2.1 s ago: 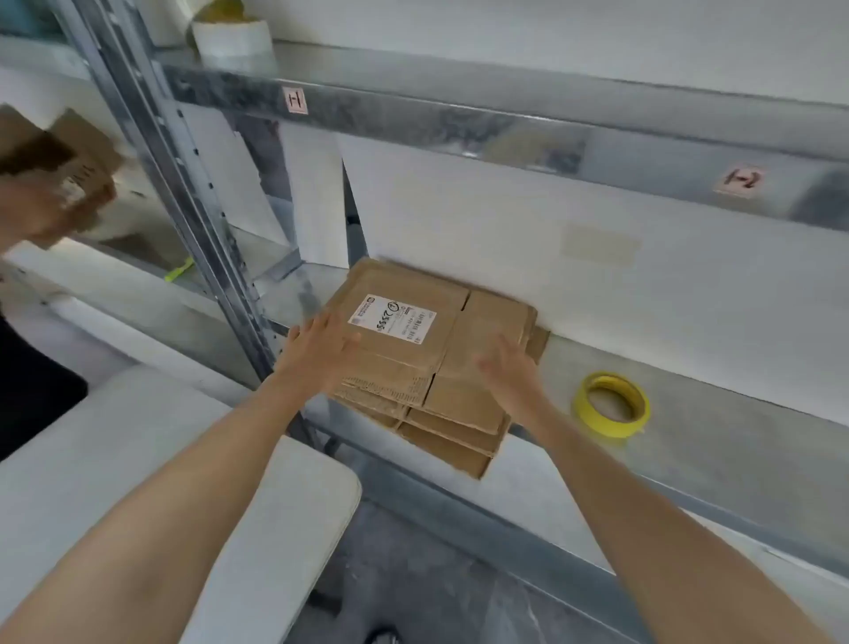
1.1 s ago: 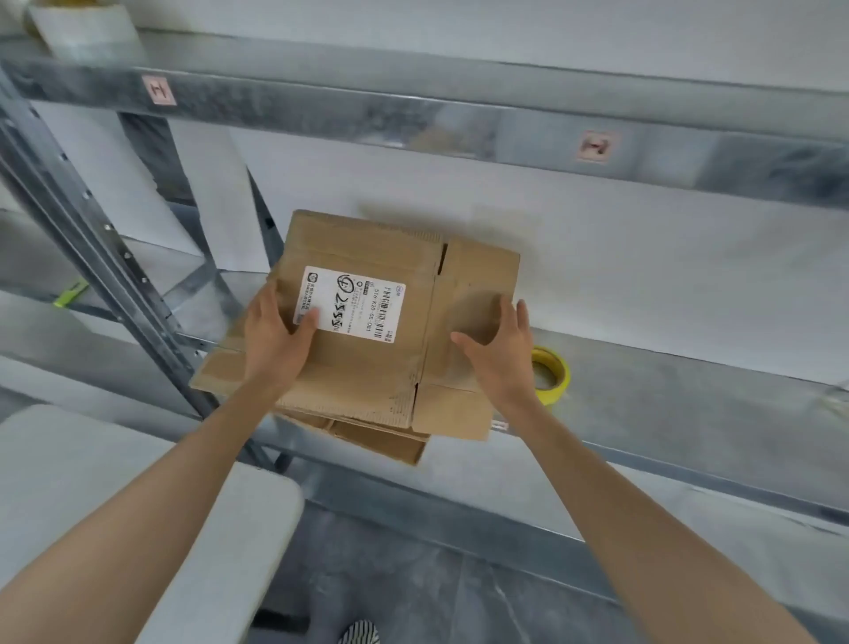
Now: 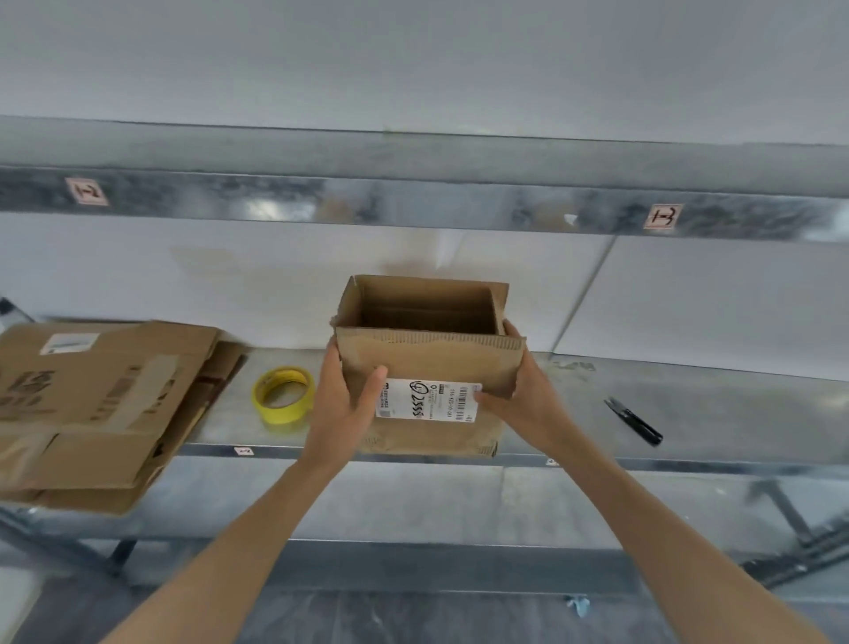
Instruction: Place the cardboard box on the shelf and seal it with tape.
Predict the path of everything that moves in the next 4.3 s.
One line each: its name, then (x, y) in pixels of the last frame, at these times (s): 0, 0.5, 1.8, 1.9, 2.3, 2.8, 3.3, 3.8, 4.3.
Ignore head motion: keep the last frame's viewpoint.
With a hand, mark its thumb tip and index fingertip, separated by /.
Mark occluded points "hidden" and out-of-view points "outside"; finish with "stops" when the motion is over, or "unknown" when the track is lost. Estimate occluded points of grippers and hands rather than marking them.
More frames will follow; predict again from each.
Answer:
yellow tape roll: (284, 396) (284, 396) (283, 394) (283, 400) (300, 331) (389, 302) (416, 301) (396, 306) (404, 310)
left hand: (383, 367)/(360, 336) (358, 339)/(361, 337) (286, 417)/(288, 403) (283, 409)/(294, 409) (296, 334)/(301, 330) (386, 317)/(395, 308) (407, 311)/(413, 303) (405, 308)/(403, 308) (394, 316)/(382, 317)
right hand: (464, 393)/(496, 316) (488, 344)/(489, 350) (409, 340)/(415, 313) (408, 340)/(414, 313) (407, 340)/(414, 312) (426, 318)/(423, 304) (450, 309)/(452, 299) (455, 309)/(451, 291) (460, 301)/(460, 301)

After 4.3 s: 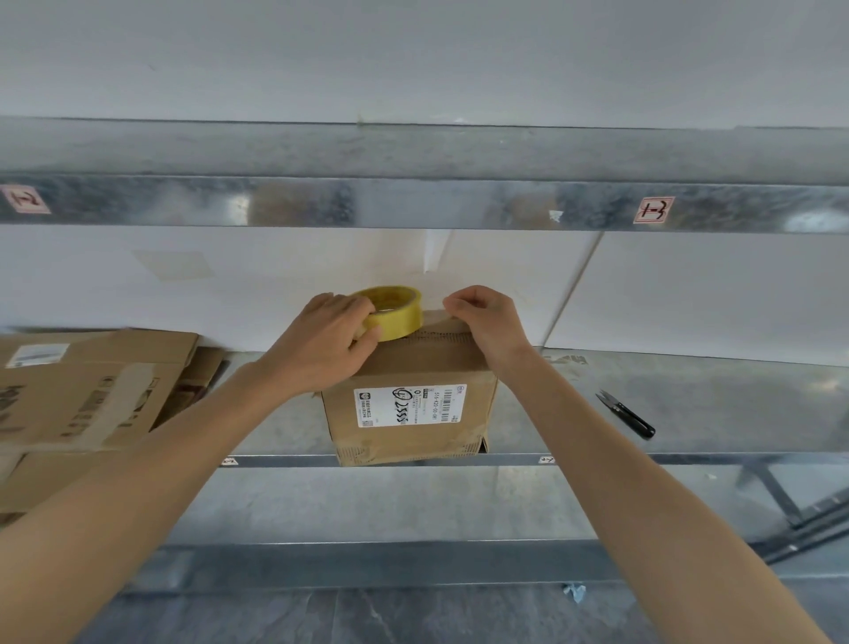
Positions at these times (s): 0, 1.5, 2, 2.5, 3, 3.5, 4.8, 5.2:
cardboard box with white shipping label: (411, 390) (411, 390) (411, 390) (411, 390) (411, 390) (398, 388) (385, 389) (386, 391)
yellow tape roll: (387, 312) (399, 305) (410, 305) (415, 308) (419, 305) (414, 306) (313, 314) (308, 314)
left hand: (376, 320)/(364, 321) (414, 280)/(382, 299) (408, 275)/(387, 304) (413, 279)/(394, 305) (421, 274)/(404, 293) (401, 258)/(400, 293) (329, 279)/(292, 305) (300, 270)/(285, 310)
right hand: (445, 301)/(445, 301) (503, 328)/(498, 325) (514, 345)/(510, 336) (492, 365)/(487, 362) (486, 339)/(499, 307) (412, 393)/(430, 307) (372, 404)/(386, 306) (375, 401)/(389, 315)

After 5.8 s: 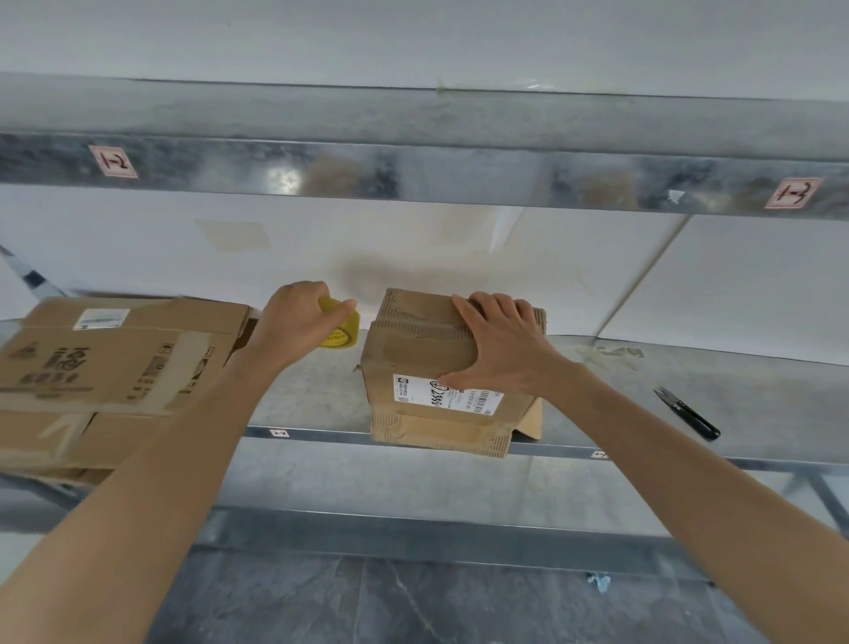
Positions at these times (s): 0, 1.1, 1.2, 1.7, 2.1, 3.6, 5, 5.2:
cardboard box with white shipping label: (451, 372) (477, 378) (480, 383) (520, 365) (564, 370) (615, 386) (598, 375) (598, 378)
yellow tape roll: (333, 323) (369, 367) (370, 373) (445, 434) (544, 484) (624, 495) (617, 501) (612, 494)
black thread snips: (688, 413) (688, 413) (688, 413) (688, 413) (688, 413) hidden (672, 381) (684, 382)
left hand: (350, 298)/(320, 317) (374, 345)/(355, 366) (368, 362)/(359, 373) (460, 411)/(453, 424) (565, 451)/(557, 437) (625, 443)/(628, 445) (624, 456)/(630, 453) (619, 447)/(624, 449)
right hand: (437, 380)/(453, 297) (378, 387)/(435, 330) (391, 386)/(441, 332) (483, 411)/(493, 338) (565, 430)/(556, 350) (665, 442)/(660, 375) (594, 363)/(588, 345) (597, 362)/(588, 343)

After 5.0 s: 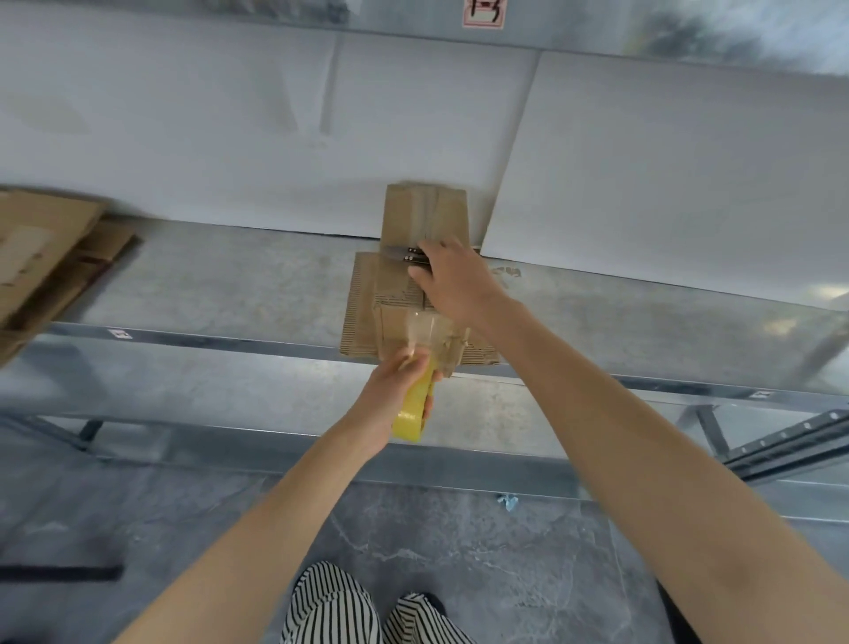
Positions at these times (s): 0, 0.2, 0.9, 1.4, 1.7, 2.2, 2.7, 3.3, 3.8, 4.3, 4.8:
yellow tape roll: (414, 397) (416, 391) (420, 397) (414, 400) (412, 401) (410, 401) (412, 399) (404, 403) (368, 405) (367, 392) (333, 343)
black thread snips: (417, 256) (418, 254) (485, 327) (462, 358) (459, 358) (536, 343) (530, 337) stops
left hand: (428, 354)/(437, 353) (430, 348)/(436, 350) (435, 351)/(437, 358) (427, 354)/(433, 358) (427, 354)/(433, 359) (427, 355)/(432, 358) (424, 353)/(430, 355) (421, 356)/(427, 363) (394, 359)/(395, 367) (395, 356)/(399, 333) (361, 317)/(316, 347)
right hand: (411, 261)/(419, 246) (413, 260)/(419, 244) (469, 320)/(477, 338) (454, 345)/(463, 372) (452, 343)/(468, 377) (536, 345)/(537, 345) (516, 303)/(535, 281) (416, 330)/(428, 289) (428, 332)/(423, 265) (386, 335)/(385, 343) (440, 276)/(443, 280)

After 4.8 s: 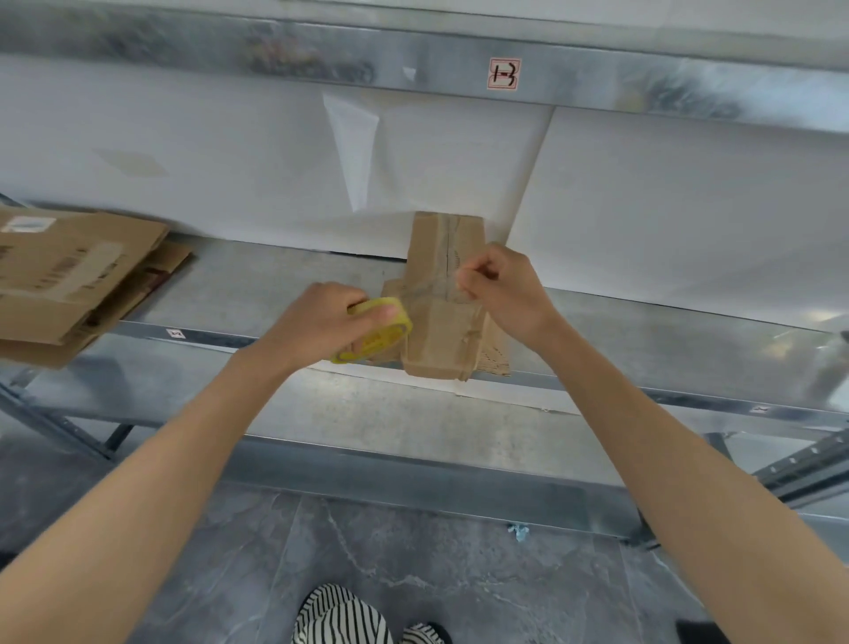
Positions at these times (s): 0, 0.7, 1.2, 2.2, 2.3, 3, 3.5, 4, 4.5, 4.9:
cardboard box with white shipping label: (443, 297) (443, 297) (443, 297) (443, 297) (443, 297) (443, 297) (449, 293) (432, 283) stops
yellow tape roll: (371, 331) (364, 313) (359, 294) (387, 314) (387, 312) (397, 313) (397, 333) (384, 352) stops
black thread snips: (539, 337) (539, 337) (539, 337) (539, 337) (539, 337) (508, 232) (451, 267) (463, 263) (436, 374) (431, 362)
left hand: (396, 309)/(357, 334) (379, 294)/(352, 315) (383, 268)/(346, 294) (393, 298)/(373, 313) (393, 295)/(372, 310) (391, 316)/(393, 324) (407, 332)/(402, 335) (414, 324)/(420, 333) (409, 329)/(408, 335) (409, 327)/(409, 335)
right hand: (463, 278)/(466, 279) (516, 287)/(514, 289) (532, 297)/(528, 294) (488, 322)/(489, 332) (493, 338)/(493, 344) (511, 240)/(517, 257) (455, 267)/(456, 272) (462, 262)/(462, 276) (429, 362)/(427, 389) (427, 347)/(419, 374)

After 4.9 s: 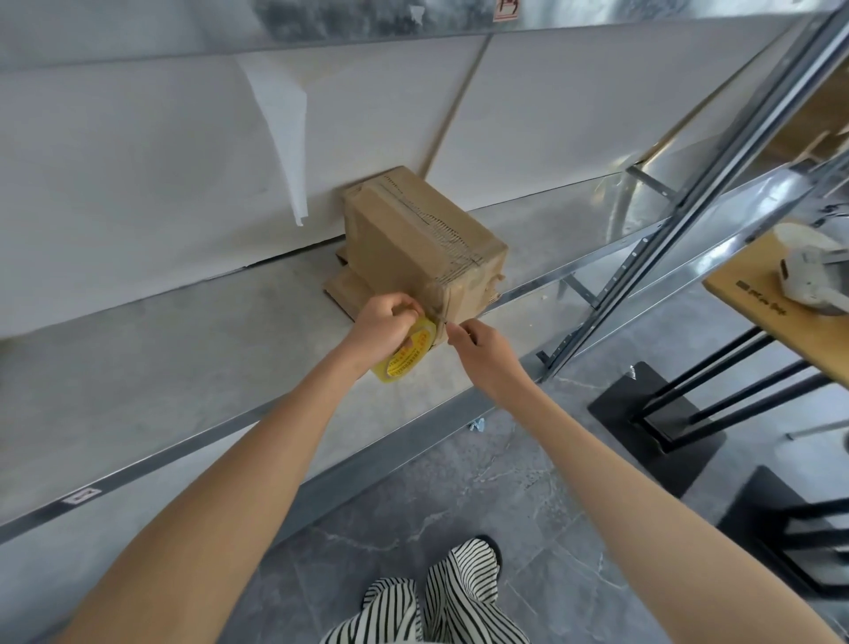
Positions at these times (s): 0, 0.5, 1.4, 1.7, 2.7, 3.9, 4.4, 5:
yellow tape roll: (406, 348) (404, 349) (402, 348) (403, 347) (346, 345) (361, 309) (323, 336) (306, 360)
black thread snips: (459, 331) (461, 339) (477, 331) (433, 259) (421, 264) (459, 197) (460, 207) (460, 211)
left hand: (413, 311)/(423, 318) (419, 309)/(422, 312) (419, 311)/(420, 315) (416, 311)/(421, 316) (366, 304)/(368, 309) (349, 293)/(346, 287) (346, 321)/(320, 278) (334, 374)/(307, 338)
right hand: (450, 320)/(449, 348) (453, 333)/(457, 358) (467, 328)/(477, 348) (424, 282)/(431, 253) (427, 302)/(439, 262) (449, 205)/(449, 212) (453, 213)/(453, 219) (455, 218)/(458, 221)

